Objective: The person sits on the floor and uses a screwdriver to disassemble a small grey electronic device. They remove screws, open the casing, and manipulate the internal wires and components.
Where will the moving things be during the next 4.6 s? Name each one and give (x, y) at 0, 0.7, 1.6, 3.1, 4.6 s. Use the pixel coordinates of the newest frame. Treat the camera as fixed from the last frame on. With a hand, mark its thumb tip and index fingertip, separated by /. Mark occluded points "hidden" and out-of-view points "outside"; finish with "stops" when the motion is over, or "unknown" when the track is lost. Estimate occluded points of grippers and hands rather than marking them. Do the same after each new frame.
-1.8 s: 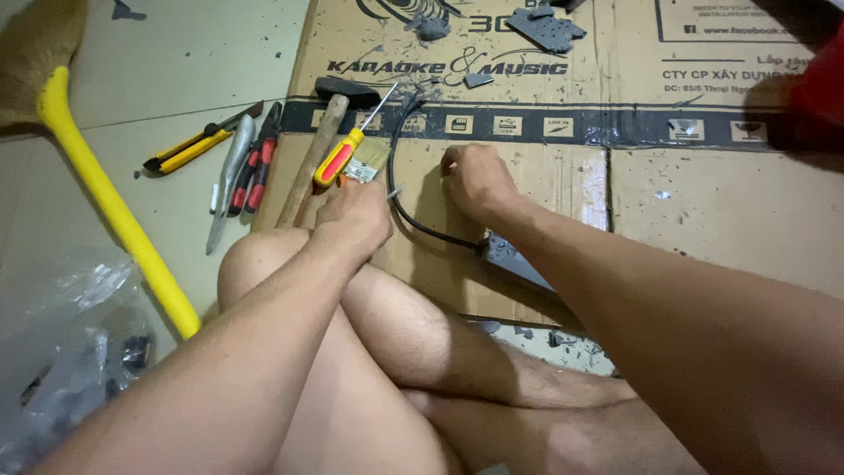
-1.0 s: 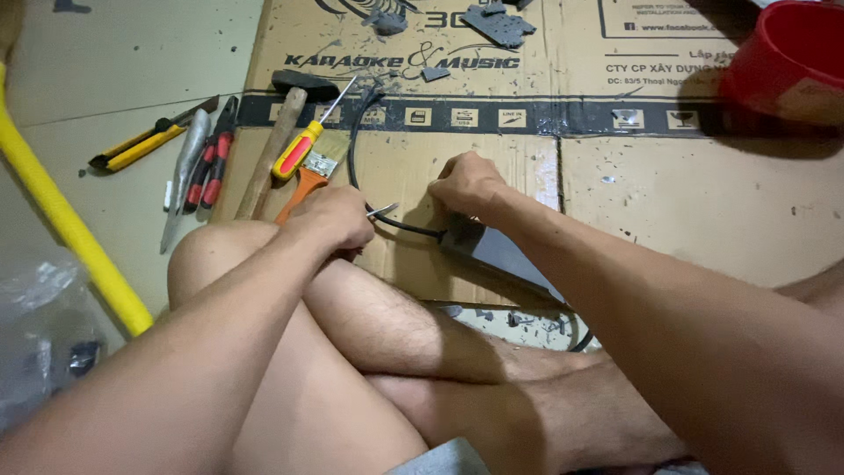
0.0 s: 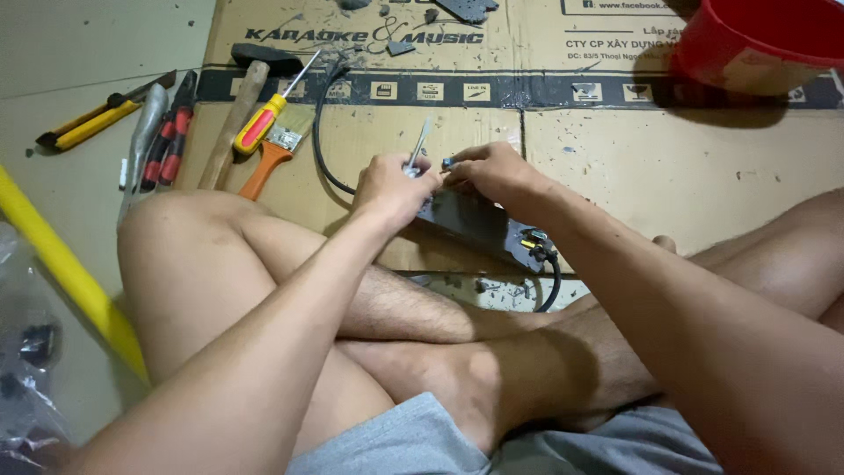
flathead screwdriver with amber handle: (411, 166) (402, 174) (399, 188) (381, 187) (422, 203)
grey electronic device with black cables: (481, 224) (471, 227) (473, 231) (468, 230) (485, 198)
left hand: (434, 178)/(431, 169) (430, 178)/(429, 172) (436, 196)/(429, 185) (413, 189)/(411, 178) (415, 206)/(428, 198)
right hand: (450, 171)/(444, 165) (435, 173)/(438, 167) (439, 186)/(441, 192) (449, 179)/(448, 179) (482, 222)/(512, 181)

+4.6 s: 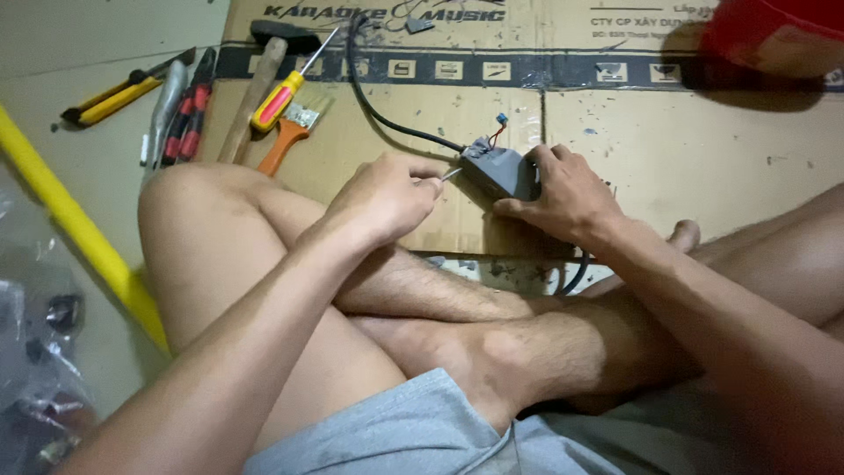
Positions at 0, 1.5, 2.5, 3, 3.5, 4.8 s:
flathead screwdriver with amber handle: (439, 179) (496, 194) (502, 200) (505, 209) (487, 183) (491, 182)
left hand: (432, 181)/(445, 175) (504, 214)/(492, 197) (511, 207)/(500, 193) (513, 207)/(504, 204) (498, 200)/(496, 201) (487, 203)/(470, 192)
right hand: (499, 202)/(530, 162) (503, 210)/(528, 168) (501, 209)/(527, 168) (503, 208)/(525, 165) (492, 219)/(526, 174) (496, 213)/(530, 174)

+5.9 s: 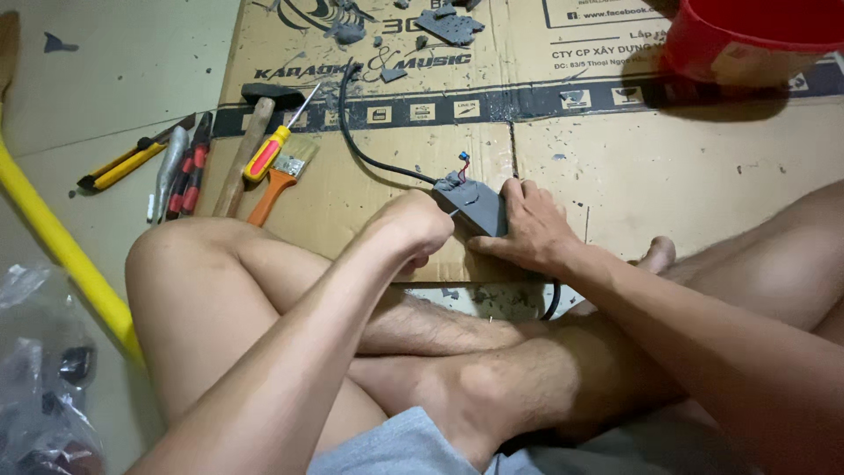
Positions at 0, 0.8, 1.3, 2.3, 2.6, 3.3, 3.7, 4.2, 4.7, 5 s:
flathead screwdriver with amber handle: (451, 216) (454, 214) (458, 220) (465, 231) (421, 224) (450, 248) (450, 248) (450, 248) (404, 237) (431, 211)
grey electronic device with black cables: (477, 206) (481, 207) (482, 207) (478, 204) (483, 195) (493, 194) (493, 196) (489, 193) (491, 184) (492, 184)
left hand: (432, 229)/(432, 254) (445, 215)/(441, 229) (453, 240)/(441, 236) (474, 238)/(464, 247) (433, 225)/(430, 231) (507, 188)/(455, 163) (474, 180)/(453, 160) (396, 112)/(365, 113) (403, 223)/(384, 216) (433, 213)/(433, 213)
right hand: (471, 242)/(504, 203) (471, 243)/(505, 204) (470, 241)/(504, 203) (474, 243)/(505, 205) (478, 230)/(511, 197) (479, 223)/(516, 194) (476, 228)/(517, 195) (477, 225)/(515, 194) (493, 213)/(517, 174) (490, 211)/(517, 176)

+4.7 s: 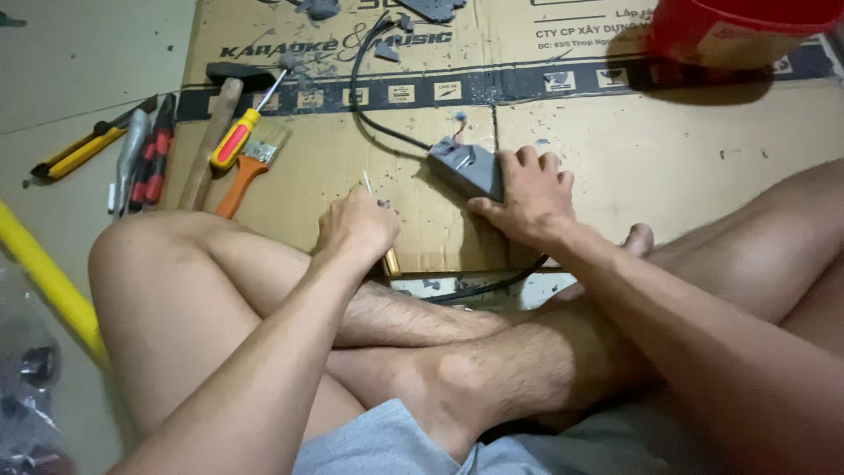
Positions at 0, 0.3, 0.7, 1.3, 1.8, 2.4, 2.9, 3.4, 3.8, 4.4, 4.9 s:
flathead screwdriver with amber handle: (382, 227) (409, 200) (412, 195) (413, 205) (416, 202) (426, 207) (432, 208) (437, 209) (368, 190) (390, 233) (390, 233)
grey electronic device with black cables: (472, 170) (472, 171) (465, 163) (450, 190) stops
left hand: (380, 213)/(360, 205) (410, 202)/(410, 202) (416, 200)/(422, 193) (402, 215)/(413, 226) (404, 206)/(414, 217) (424, 221)/(437, 221) (424, 224)/(428, 229) (447, 214)/(444, 220) (385, 198)/(365, 195) (435, 201)/(418, 176) (429, 176)/(413, 175)
right hand: (474, 201)/(498, 160) (470, 198)/(498, 162) (478, 173)/(484, 162) (440, 211)/(478, 181) (447, 227)/(476, 185) (452, 224)/(478, 185) (451, 225)/(479, 190) (461, 225)/(481, 189) (447, 223)/(476, 187) stops

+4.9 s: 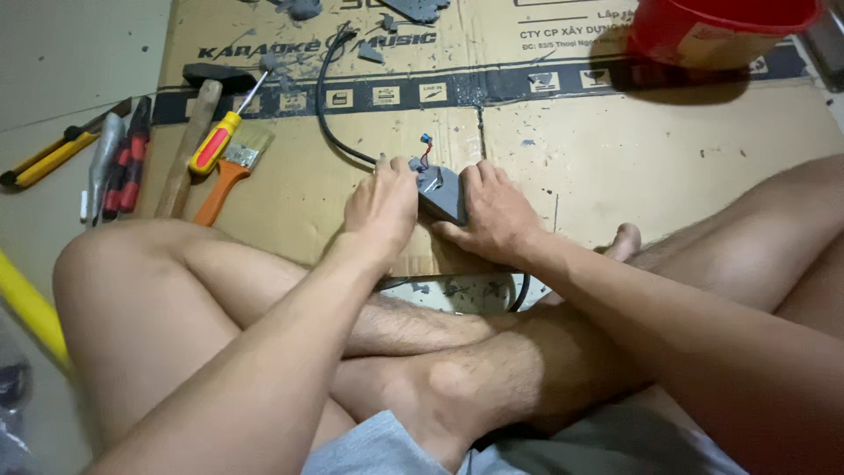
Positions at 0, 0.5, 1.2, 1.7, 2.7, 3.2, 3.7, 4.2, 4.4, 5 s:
flathead screwdriver with amber handle: (377, 240) (377, 240) (377, 240) (376, 247) (381, 174) (408, 201) (412, 201) hidden hidden hidden
angular grey rubbery fragment: hidden (397, 165) (368, 128) (228, 47) stops
left hand: (415, 180)/(398, 179) (401, 167)/(393, 174) (373, 129)/(377, 144) (379, 218)/(374, 226) (388, 200)/(384, 205) (402, 211)/(411, 203) (402, 211)/(407, 204) (412, 217)/(423, 213) (408, 213)/(426, 215) (404, 209)/(417, 202)

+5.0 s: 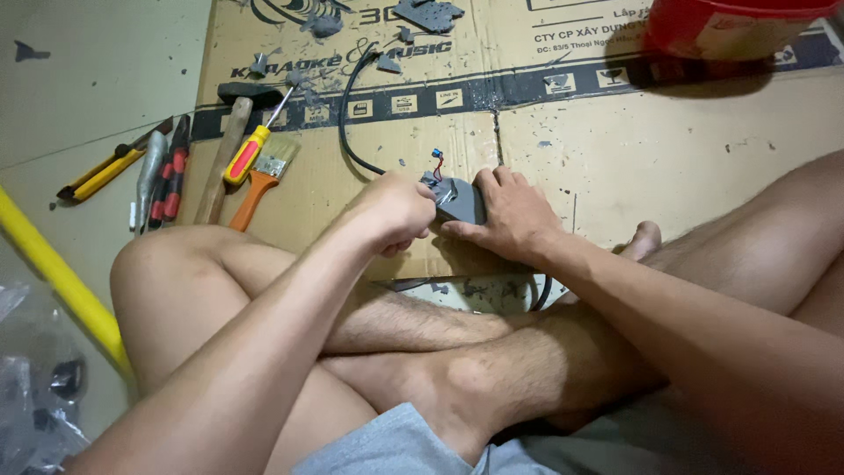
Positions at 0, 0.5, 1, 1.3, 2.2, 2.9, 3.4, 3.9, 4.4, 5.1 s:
flathead screwdriver with amber handle: hidden hidden (433, 209) hidden hidden (412, 219) (373, 222) (380, 216) (411, 212) (421, 186)
grey electronic device with black cables: (460, 201) (468, 203) (457, 201) (458, 201) (483, 201) (459, 202) (449, 208) (450, 216) (468, 221) (457, 200)
left hand: (423, 212)/(436, 205) (445, 216)/(438, 209) (436, 218)/(430, 220) (419, 207)/(427, 224) (459, 243)/(451, 231) (418, 224)/(415, 225) (364, 211)/(377, 216) (370, 206)/(384, 213) (401, 213)/(410, 212) (417, 195)/(426, 208)
right hand: (447, 226)/(479, 194) (454, 228)/(481, 195) (447, 235)/(482, 193) (447, 233)/(482, 196) (456, 246)/(483, 200) (445, 227)/(477, 187) (421, 218)/(439, 189) (409, 196)/(424, 188) (445, 155)/(467, 158) (446, 220)/(478, 196)

